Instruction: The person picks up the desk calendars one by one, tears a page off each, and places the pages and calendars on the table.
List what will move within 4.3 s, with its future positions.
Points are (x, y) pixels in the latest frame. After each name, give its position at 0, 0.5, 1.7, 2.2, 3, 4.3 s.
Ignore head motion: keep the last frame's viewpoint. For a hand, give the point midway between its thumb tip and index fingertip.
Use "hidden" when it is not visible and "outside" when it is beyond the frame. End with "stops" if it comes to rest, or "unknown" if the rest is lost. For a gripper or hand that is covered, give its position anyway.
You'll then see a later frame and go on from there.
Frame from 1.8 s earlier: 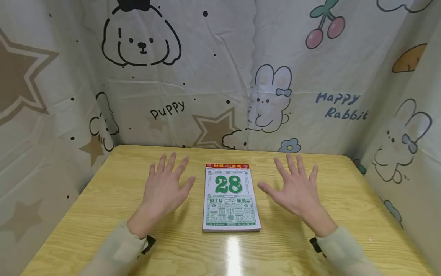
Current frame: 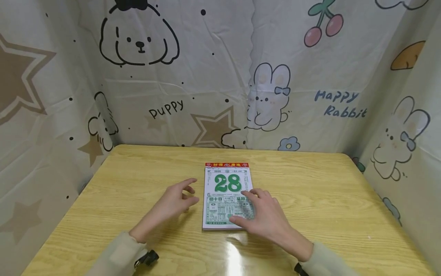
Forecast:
calendar page with green number 28: (229, 196) (229, 196) (229, 196) (229, 195) (231, 186) (243, 184)
left hand: (198, 187) (203, 193) (205, 196) (206, 197) (207, 196) (208, 192)
right hand: (235, 203) (232, 209) (232, 210) (242, 202) (238, 201) (254, 186)

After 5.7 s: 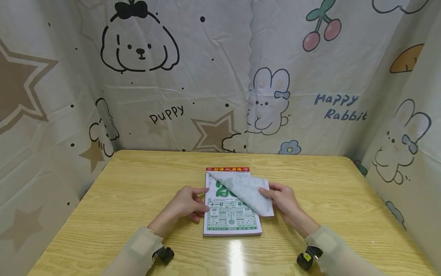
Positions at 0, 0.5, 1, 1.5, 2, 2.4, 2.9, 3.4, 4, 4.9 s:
calendar page with green number 28: (247, 191) (245, 187) (248, 191) (247, 190) (247, 186) stops

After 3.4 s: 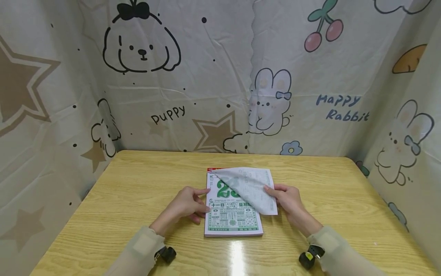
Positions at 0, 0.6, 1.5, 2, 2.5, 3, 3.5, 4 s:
left hand: (211, 199) (210, 197) (210, 197) (211, 192) (212, 189) (211, 189) (211, 193) (210, 194)
right hand: (264, 187) (262, 178) (264, 182) (263, 174) (263, 177) (268, 178) (270, 180) (270, 182)

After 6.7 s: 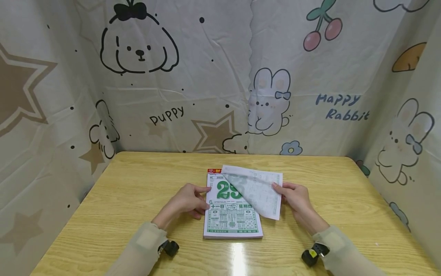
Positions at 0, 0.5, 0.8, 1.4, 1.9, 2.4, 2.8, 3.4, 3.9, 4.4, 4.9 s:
calendar page with green number 28: (256, 188) (257, 188) (257, 186) (256, 188) (259, 190) (260, 190) (263, 188) (266, 188) (267, 190) stops
right hand: (272, 184) (273, 184) (272, 181) (271, 178) (274, 182) (275, 182) (281, 183) (284, 183) (285, 183) (288, 184) (290, 184)

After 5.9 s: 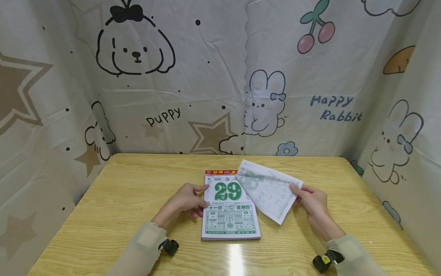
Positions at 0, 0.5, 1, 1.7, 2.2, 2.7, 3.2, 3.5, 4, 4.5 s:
calendar page with green number 28: (269, 189) (270, 190) (271, 190) (274, 190) (280, 189) (290, 192) (293, 188) (301, 184) (308, 179) (290, 199)
right hand: (290, 184) (291, 185) (291, 186) (296, 187) (302, 188) (312, 190) (316, 187) (323, 180) (309, 191) (283, 221)

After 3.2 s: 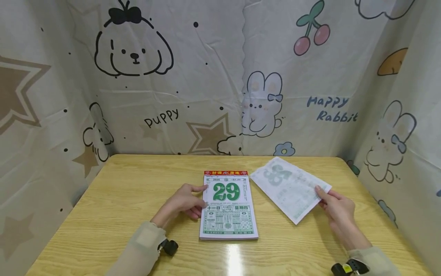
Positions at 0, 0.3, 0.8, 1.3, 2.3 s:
calendar page with green number 28: (290, 188) (299, 184) (305, 178) (287, 198) (288, 199)
right hand: (313, 186) (320, 180) (306, 190) (281, 220) (273, 198)

